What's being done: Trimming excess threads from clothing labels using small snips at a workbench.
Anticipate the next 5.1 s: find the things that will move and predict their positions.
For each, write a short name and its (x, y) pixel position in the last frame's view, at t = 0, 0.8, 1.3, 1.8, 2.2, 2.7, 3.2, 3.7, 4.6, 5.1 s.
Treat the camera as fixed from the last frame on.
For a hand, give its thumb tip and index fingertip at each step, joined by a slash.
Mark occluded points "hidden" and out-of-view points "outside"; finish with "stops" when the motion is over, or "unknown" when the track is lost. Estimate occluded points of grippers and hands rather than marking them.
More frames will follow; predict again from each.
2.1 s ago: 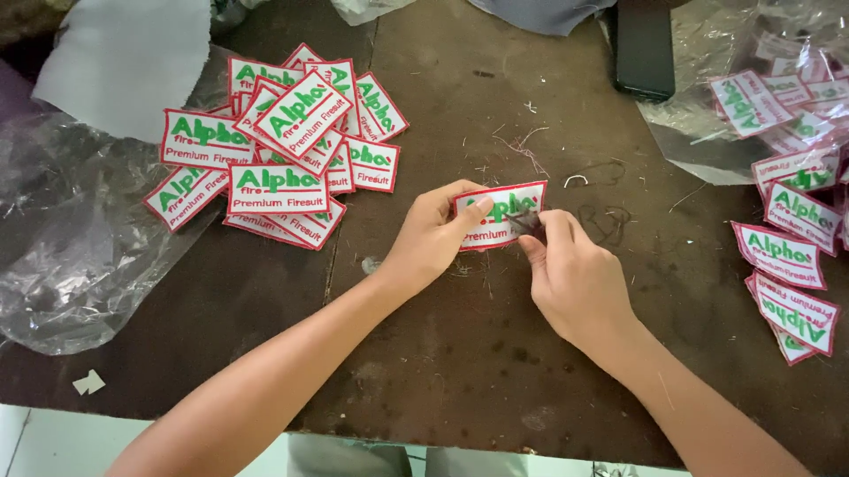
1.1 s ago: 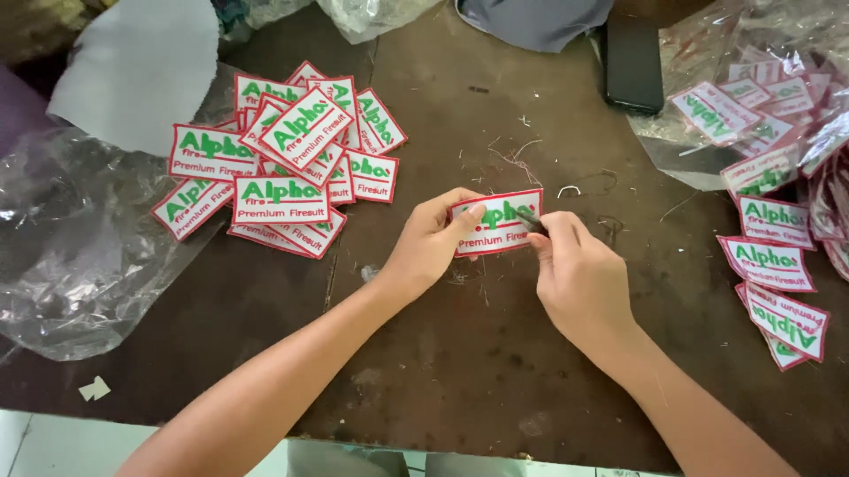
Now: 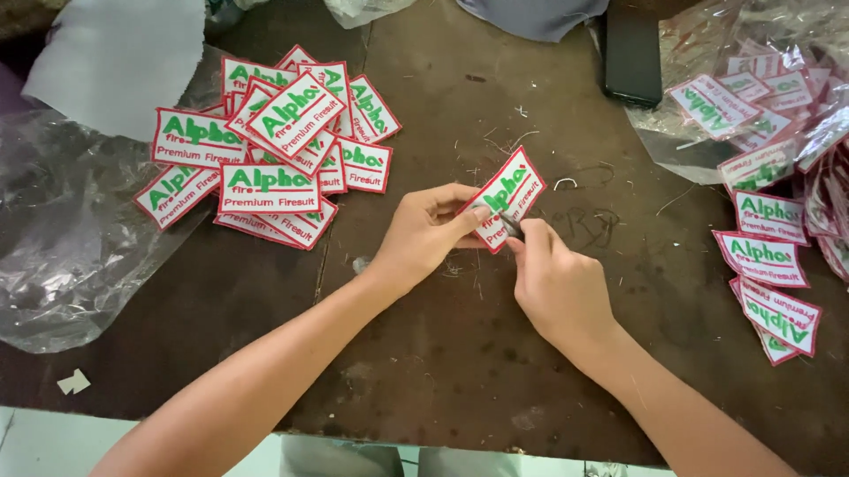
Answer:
red-bordered Alpha label: (505, 199) (507, 197) (512, 215) (508, 205) (510, 212) (510, 210) (471, 201) (310, 99) (326, 163) (326, 163)
red-bordered Alpha label: (769, 217) (769, 217) (769, 217) (769, 217) (769, 217) (769, 217) (769, 217) hidden hidden (632, 145)
small thread snips with yellow handle: (513, 228) (527, 222) (565, 222) (602, 196) (629, 199) (584, 194) (678, 167) (770, 170) (842, 136) (718, 174)
left hand: (489, 210)/(497, 195) (482, 206)/(486, 190) (485, 214)/(494, 189) (479, 208)/(485, 186) (483, 215)/(490, 192) (490, 216)/(495, 194) (446, 189)/(465, 166) (326, 113)/(310, 81) (457, 196)/(461, 197) (461, 197)/(464, 197)
right hand: (511, 242)/(528, 231) (528, 235)/(534, 234) (493, 236)/(529, 211) (567, 184)/(550, 192) (602, 168)/(576, 182) (543, 190)/(543, 181) (657, 149)/(632, 171) (719, 186)/(782, 175) (834, 141)/(822, 156) (673, 172)/(697, 147)

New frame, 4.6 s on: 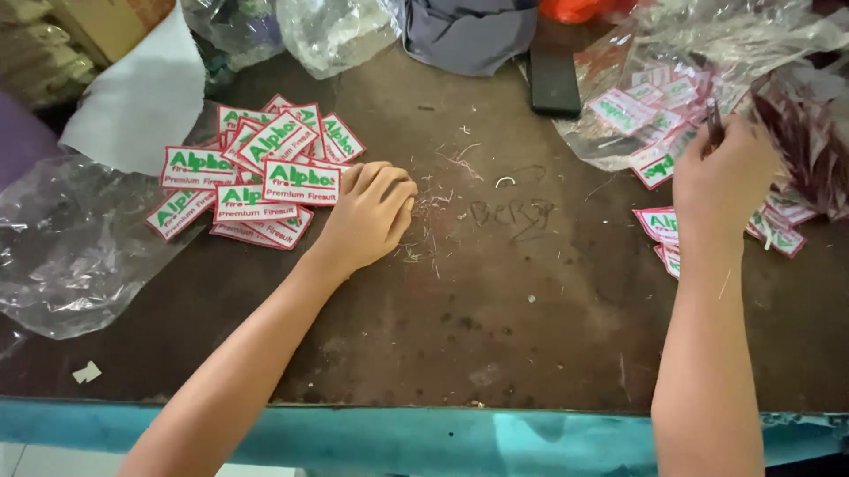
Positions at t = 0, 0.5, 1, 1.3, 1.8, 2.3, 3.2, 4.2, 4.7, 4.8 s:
red-bordered Alpha label: hidden (541, 142) (454, 190) (441, 203) (479, 185) (440, 188) (440, 196) (428, 194) (427, 194) (435, 195)
small thread snips with yellow handle: (714, 125) (609, 158) (513, 198) (500, 219) (521, 222) (526, 209) (464, 218) (466, 228) (458, 232) (459, 231)
left hand: (407, 196)/(411, 197) (411, 197)/(415, 198) (420, 214)/(413, 201) (406, 202)/(409, 187) (428, 229)/(436, 218) (403, 206)/(415, 208) (412, 208)/(425, 212) (409, 208)/(423, 206) (423, 226)/(429, 196) (423, 235)/(432, 196)
right hand: (709, 129)/(704, 142) (580, 162)/(587, 138) (478, 206)/(488, 172) (465, 212)/(466, 212) (487, 214)/(487, 213) (492, 200)/(490, 205) (460, 224)/(473, 209) (468, 236)/(473, 230) (456, 241)/(468, 227) (456, 242)/(469, 226)

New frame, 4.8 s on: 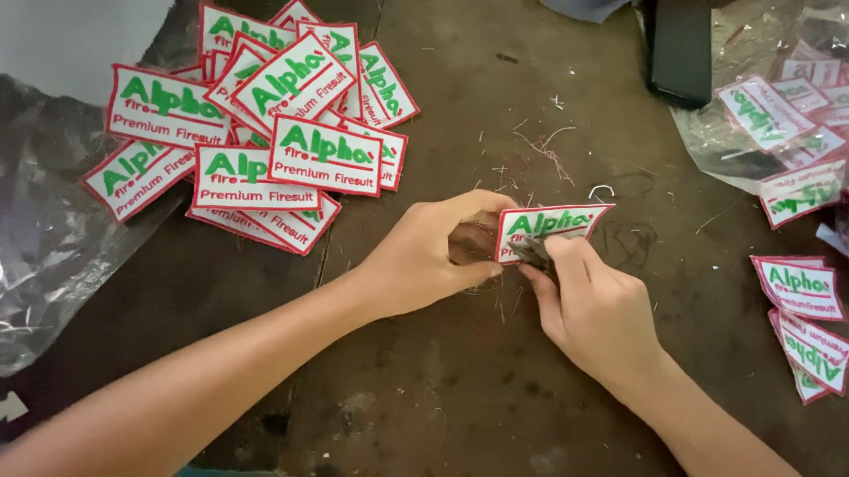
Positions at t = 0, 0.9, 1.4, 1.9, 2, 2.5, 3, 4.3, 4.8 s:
red-bordered Alpha label: (549, 233) (548, 239) (548, 225) (544, 233) (542, 233) (538, 228) (538, 226) (526, 211) (514, 227)
small thread snips with yellow handle: (535, 253) (532, 255) (534, 247) (518, 253) (517, 251) (602, 239) (595, 249) (561, 239) (554, 229)
left hand: (500, 266)/(518, 210) (506, 265)/(525, 228) (498, 241)/(518, 208) (501, 253)/(517, 211) (502, 253)/(516, 211) (489, 243)/(520, 215) (499, 243)/(502, 201) (502, 242)/(514, 199) (502, 247)/(521, 215)
right hand: (529, 266)/(551, 249) (527, 265)/(546, 256) (530, 269)/(544, 251) (526, 271)/(533, 265) (527, 267)/(531, 261) (563, 232)/(574, 247) (560, 239)/(592, 212) (545, 251)/(571, 235) (549, 243)/(571, 221)

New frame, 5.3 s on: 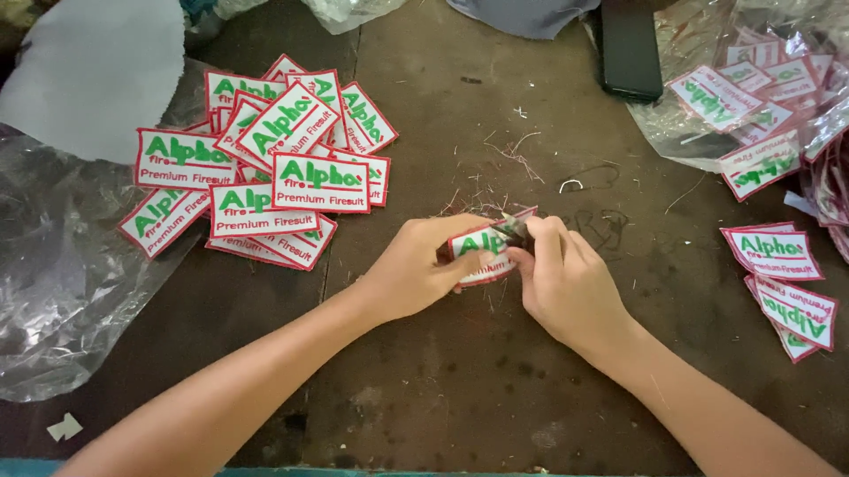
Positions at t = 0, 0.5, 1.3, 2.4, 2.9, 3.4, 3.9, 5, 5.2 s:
red-bordered Alpha label: (488, 250) (493, 238) (491, 248) (512, 54) (514, 75) (518, 80) (520, 79) (510, 81) (510, 86)
small thread snips with yellow handle: (515, 233) (555, 220) (519, 239) (538, 81) (513, 114) (515, 115) (520, 119) stops
left hand: (484, 259)/(498, 229) (478, 246)/(482, 216) (484, 252)/(487, 229) (507, 52)/(502, 49) (478, 83)/(482, 75) (477, 91)/(482, 83) (480, 87)/(487, 79) (473, 89)/(486, 83) (488, 102)/(495, 88)
right hand: (505, 250)/(528, 224) (545, 240)/(565, 219) (514, 251)/(528, 240) (519, 62)/(528, 65) (502, 129)/(516, 113) (501, 129)/(521, 112) (501, 132)/(522, 120) (515, 125)/(523, 129) (510, 119)/(521, 126)

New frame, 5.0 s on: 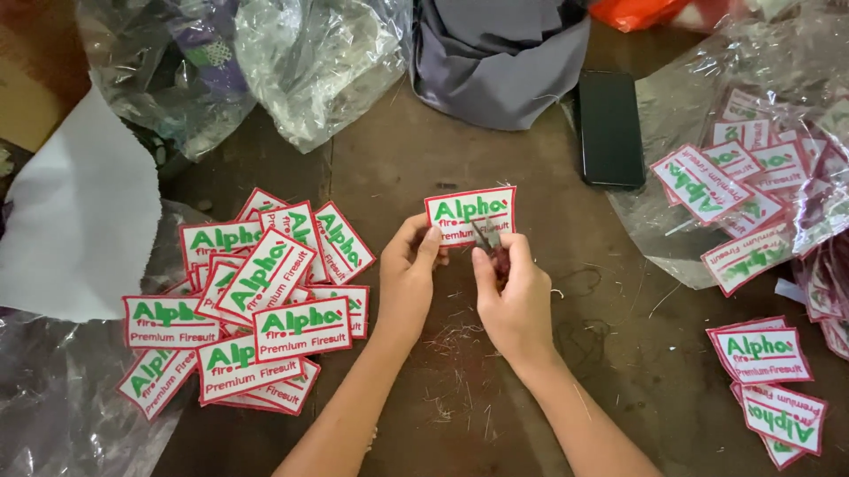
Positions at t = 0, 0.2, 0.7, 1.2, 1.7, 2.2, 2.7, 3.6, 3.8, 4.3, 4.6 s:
red-bordered Alpha label: (471, 216) (473, 216) (503, 230) (493, 246) (476, 237) (468, 220) (452, 207) (459, 203) (449, 198) (451, 195) (464, 202)
small thread snips with yellow handle: (492, 246) (486, 247) (524, 264) (520, 264) (484, 293) (546, 261) (552, 262) (501, 250) (483, 250) stops
left hand: (435, 229)/(449, 215) (452, 236)/(459, 215) (475, 263)/(480, 231) (474, 254)/(480, 240) (446, 235)/(452, 231) (428, 223)/(444, 215) (410, 221)/(424, 210) (425, 220)/(435, 206) (432, 224)/(431, 207) (433, 219)/(431, 206) (447, 226)/(448, 217)
right hand: (479, 254)/(488, 254) (474, 252)/(485, 255) (482, 249)/(505, 236) (496, 247)/(495, 257) (456, 276)/(458, 287) (534, 249)/(511, 263) (510, 246)/(527, 249) (481, 259)/(505, 236) (475, 261)/(485, 239) (471, 264)/(482, 247) (471, 261)/(482, 245)

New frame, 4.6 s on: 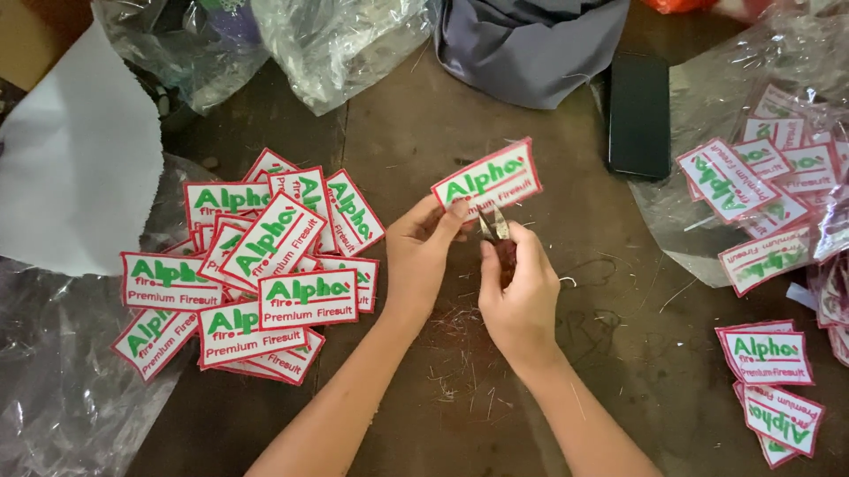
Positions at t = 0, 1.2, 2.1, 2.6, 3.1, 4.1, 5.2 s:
red-bordered Alpha label: (487, 180) (488, 189) (484, 196) (479, 197) (479, 194) (483, 197) (500, 197)
small thread snips with yellow handle: (499, 235) (479, 238) (475, 244) (482, 242) (499, 234) stops
right hand: (488, 242)/(501, 226) (479, 253)/(484, 248) (467, 256)/(482, 252) (481, 252)/(486, 253) (485, 244)/(500, 238) (490, 243)/(497, 237) (483, 246)/(503, 239)

